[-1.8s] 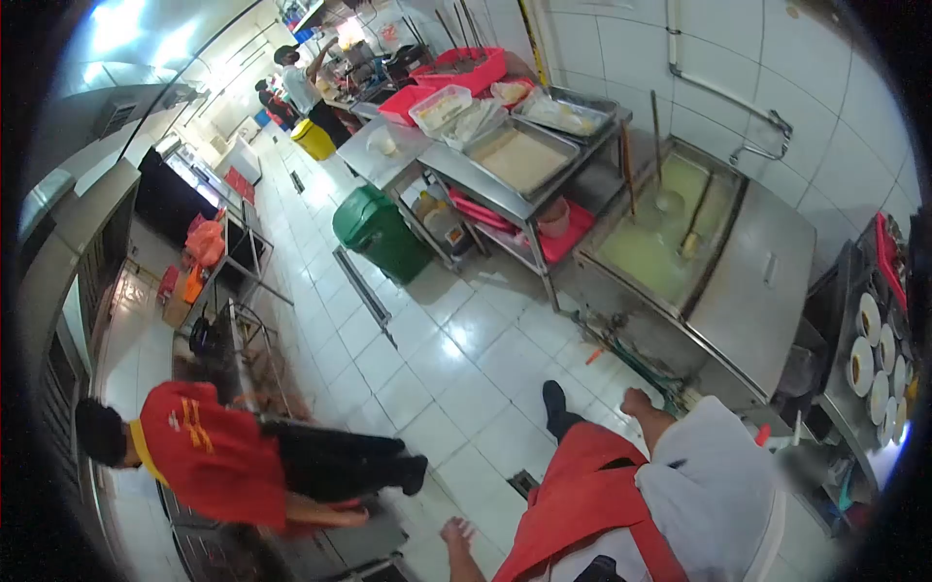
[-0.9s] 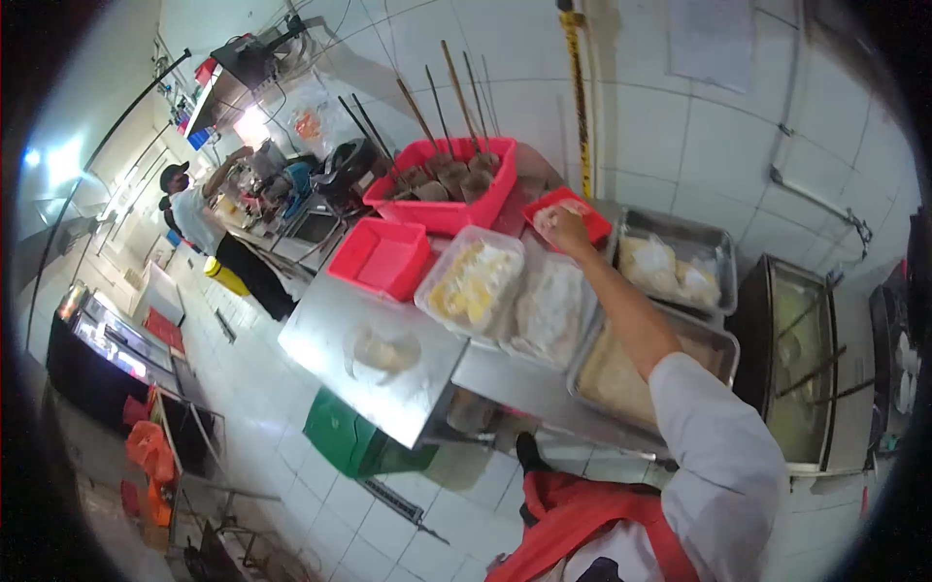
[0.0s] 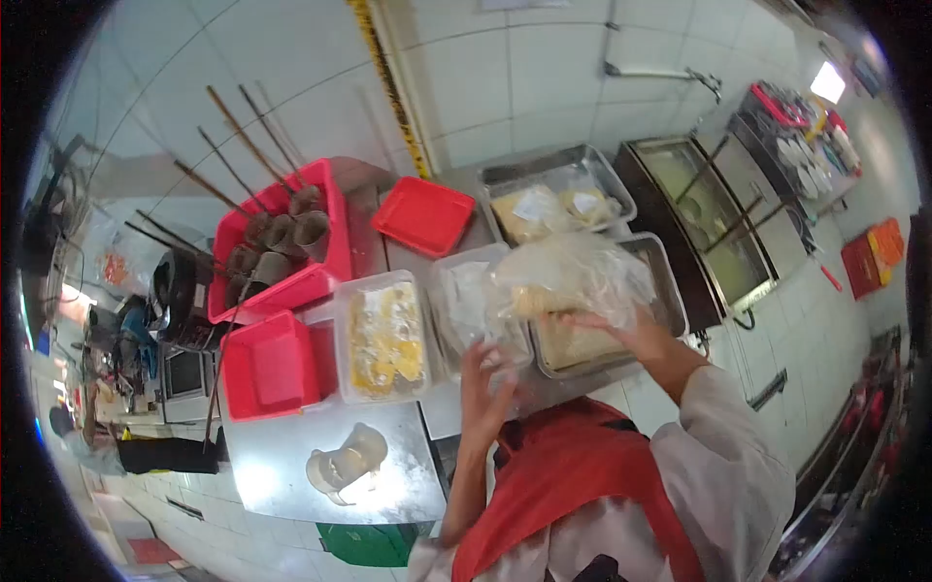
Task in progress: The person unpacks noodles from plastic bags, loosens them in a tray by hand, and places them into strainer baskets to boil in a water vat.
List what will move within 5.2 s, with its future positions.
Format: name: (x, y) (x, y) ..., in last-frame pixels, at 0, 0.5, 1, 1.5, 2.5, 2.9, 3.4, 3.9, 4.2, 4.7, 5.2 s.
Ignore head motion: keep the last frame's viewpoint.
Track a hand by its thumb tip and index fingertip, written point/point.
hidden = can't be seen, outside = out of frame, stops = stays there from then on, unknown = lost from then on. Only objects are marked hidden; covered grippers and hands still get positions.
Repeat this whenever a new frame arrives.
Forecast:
clear plastic noodle bag: (565, 279) (625, 328) (624, 301) (610, 292) (535, 223) (432, 206) (426, 213) stops
portion of yellow noodles: (542, 300) (621, 333) (625, 337) (624, 325) (614, 336) (610, 341) (611, 335) (635, 317) (638, 311) (642, 298) (654, 271)
left hand: (511, 373)/(491, 346) (599, 310)/(594, 328) (607, 302)/(609, 313) (597, 317)/(609, 321) (510, 227)/(509, 246) (436, 378)/(426, 367) (521, 346)/(522, 336) (632, 309)/(610, 278) (629, 304)/(617, 276) (637, 290)/(619, 286) (627, 289)/(615, 275)
right hand: (568, 276)/(542, 283) (644, 326)/(621, 328) (655, 321)/(637, 327) (649, 320)/(646, 328) (555, 249)/(529, 245) (442, 206)/(443, 190) (609, 313)/(612, 293) (635, 294)/(621, 271) (628, 302)/(617, 270) (632, 303)/(621, 269) (634, 290)/(628, 264)

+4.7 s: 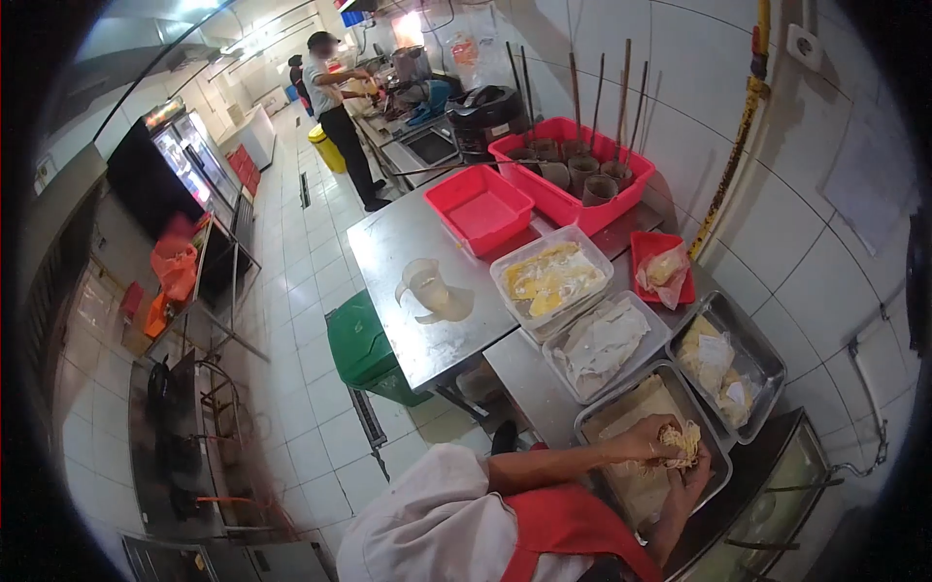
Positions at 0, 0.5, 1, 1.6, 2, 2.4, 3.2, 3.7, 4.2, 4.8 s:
portion of yellow noodles: (680, 442) (706, 449) (703, 450) (701, 452) (691, 453) (684, 457) (695, 452) (696, 452) (690, 461) (679, 463)
left hand: (682, 457)/(680, 442) (679, 453)/(687, 438) (676, 470)/(695, 441) (671, 450)/(688, 434) (652, 456)/(666, 440) (643, 463)/(659, 448) (656, 455)/(668, 434) (666, 458)/(682, 433) (646, 458)/(666, 437) (633, 459)/(650, 442)

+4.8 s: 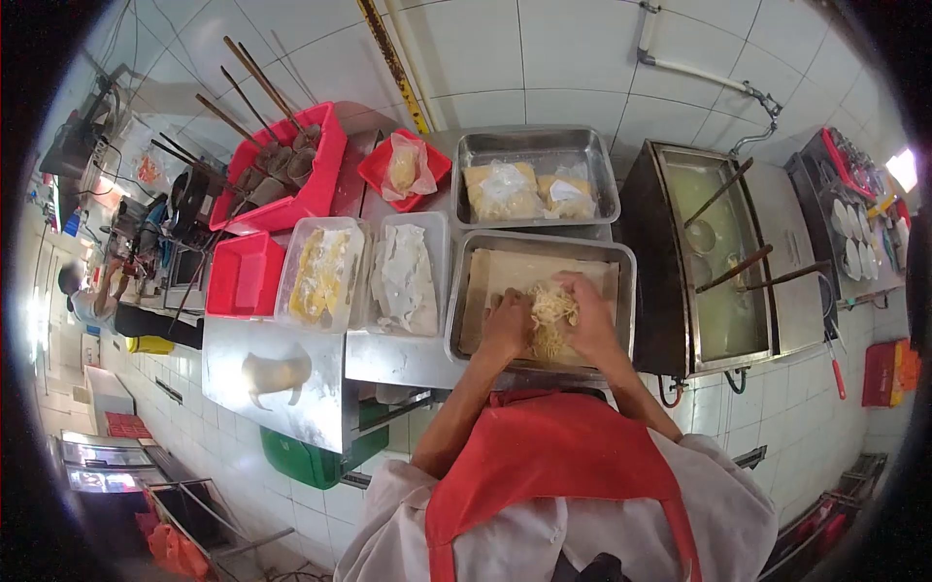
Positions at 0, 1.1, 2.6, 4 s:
portion of yellow noodles: (550, 311) (549, 305) (541, 317) (496, 317)
left hand: (528, 332)/(524, 306) (536, 317)/(526, 299) (514, 321)/(512, 289) (241, 172)/(240, 169)
right hand: (552, 324)/(555, 282) (559, 324)/(560, 270) (566, 312)/(562, 287) (513, 322)/(515, 279)

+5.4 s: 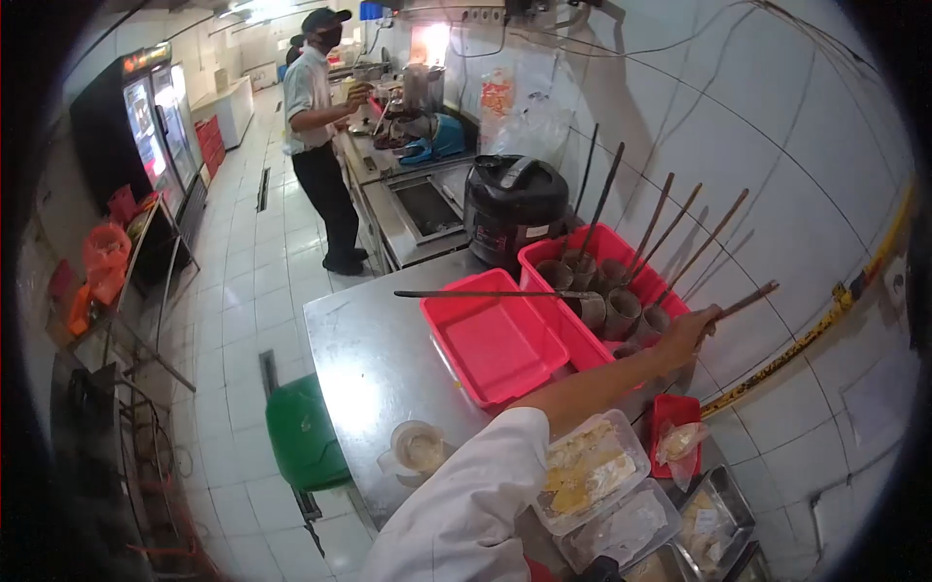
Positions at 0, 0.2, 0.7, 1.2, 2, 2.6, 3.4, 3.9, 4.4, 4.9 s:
portion of yellow noodles: hidden hidden hidden outside outside (728, 500) (718, 548) outside hidden hidden
wire strainer basket with wooden handle: (629, 354) (637, 351) (676, 430) (711, 524) outside (692, 481) (657, 533) outside hidden hidden
left hand: (709, 335)/(721, 319) (707, 327)/(720, 309) (783, 299)/(813, 255) (813, 437)/(826, 407) (784, 575)/(804, 557) (783, 398)/(794, 352) (764, 471)/(784, 412) (777, 568)/(795, 543) unknown
right hand: (601, 523)/(618, 507) (600, 529)/(616, 515) (606, 547)/(620, 536) outside outside/(695, 580) outside (666, 546)/(668, 544) outside outside outside

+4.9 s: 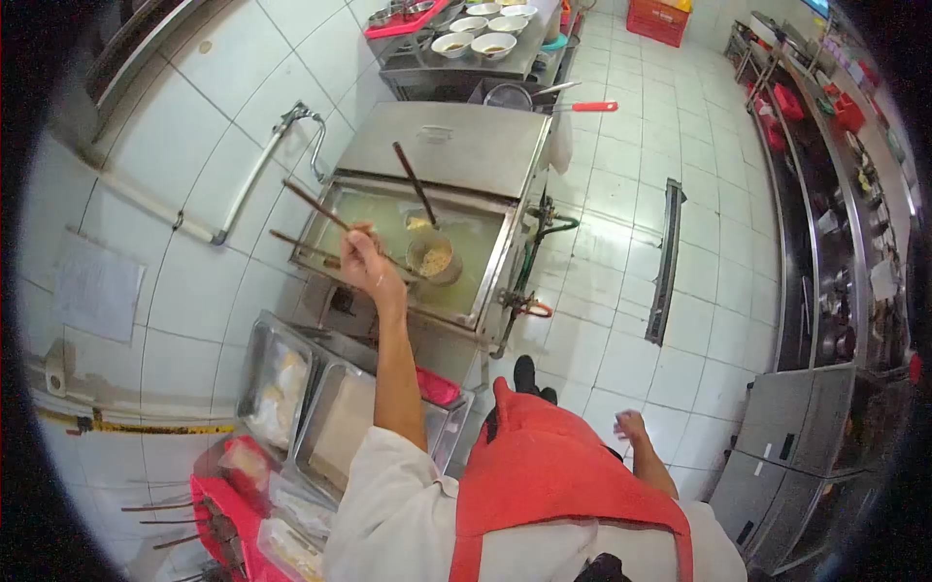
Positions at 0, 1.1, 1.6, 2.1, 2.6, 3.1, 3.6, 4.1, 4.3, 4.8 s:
portion of yellow noodles: (435, 260) hidden (436, 210) hidden hidden hidden hidden hidden hidden hidden
wire strainer basket with wooden handle: (434, 259) (430, 235) (434, 211) (439, 223) (431, 245) (434, 255) (436, 255) (437, 261) (438, 261) hidden
wire strainer basket with wooden handle: hidden (400, 266) (418, 234) (456, 234) hidden hidden hidden hidden hidden hidden
white-handled metal utensil: (555, 89) (551, 88) (511, 64) (539, 110) (501, 194) (497, 188) (499, 195) (499, 192) (501, 196) (507, 224)
left hand: (352, 232)/(371, 230) (344, 256)/(355, 258) (364, 209)/(376, 225) (404, 184)/(418, 192) (459, 174)/(465, 189) (463, 179)/(467, 181) (461, 175)/(464, 187) (462, 176)/(467, 193) (462, 174)/(465, 194) (451, 183)/(459, 202)
right hand: (615, 418)/(615, 420) (563, 87)/(567, 86) (514, 77)/(518, 79) (532, 133)/(528, 136) (487, 202)/(486, 205) (483, 197)/(486, 201) (490, 206)/(492, 210) (493, 208)/(495, 214) (489, 204)/(491, 207) (507, 226)/(497, 219)

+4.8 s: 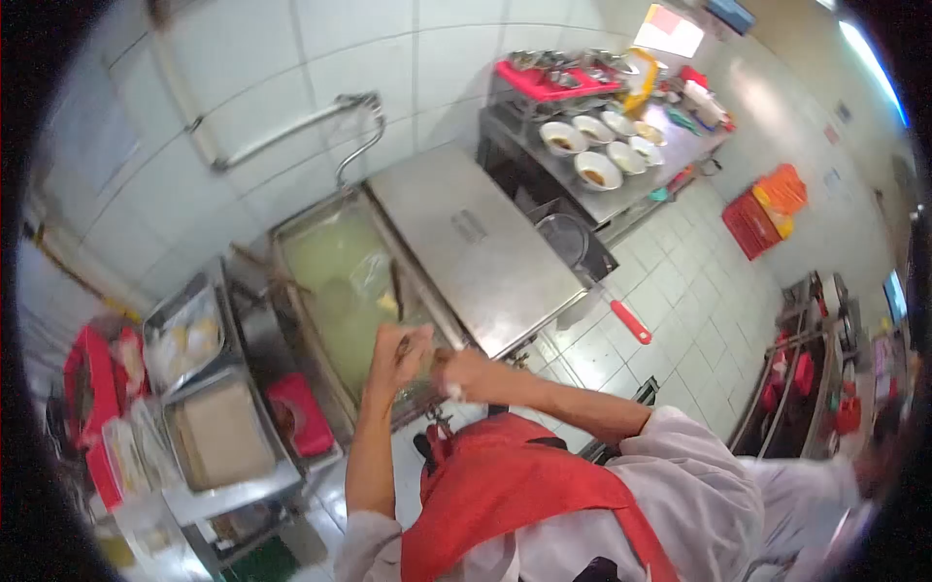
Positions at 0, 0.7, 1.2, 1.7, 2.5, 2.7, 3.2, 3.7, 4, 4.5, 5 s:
wire strainer basket with wooden handle: hidden hidden (443, 361) (444, 359) (427, 361) (423, 361) hidden hidden hidden hidden hidden
white-handled metal utensil: (453, 390) (455, 367) (454, 387) (419, 422) (418, 409) (418, 418) (421, 413) (415, 410) hidden hidden hidden
left hand: (425, 331)/(421, 350) (422, 329)/(411, 360) (405, 332)/(395, 366) (393, 339)/(387, 368) (399, 338)/(393, 367) (398, 341)/(392, 368) (388, 322)/(381, 354) (381, 325)/(380, 354) (365, 326)/(372, 330) (373, 337)/(351, 337) (352, 304)/(354, 299)
right hand: (450, 396)/(446, 382) (449, 370)/(450, 367) (451, 386)/(452, 380) (420, 424)/(415, 419) (409, 415)/(405, 409) (406, 418)/(409, 415) (405, 419)/(402, 416) (413, 429)/(409, 417) (396, 394)/(404, 388) (385, 390)/(390, 386) (382, 401)/(384, 396)

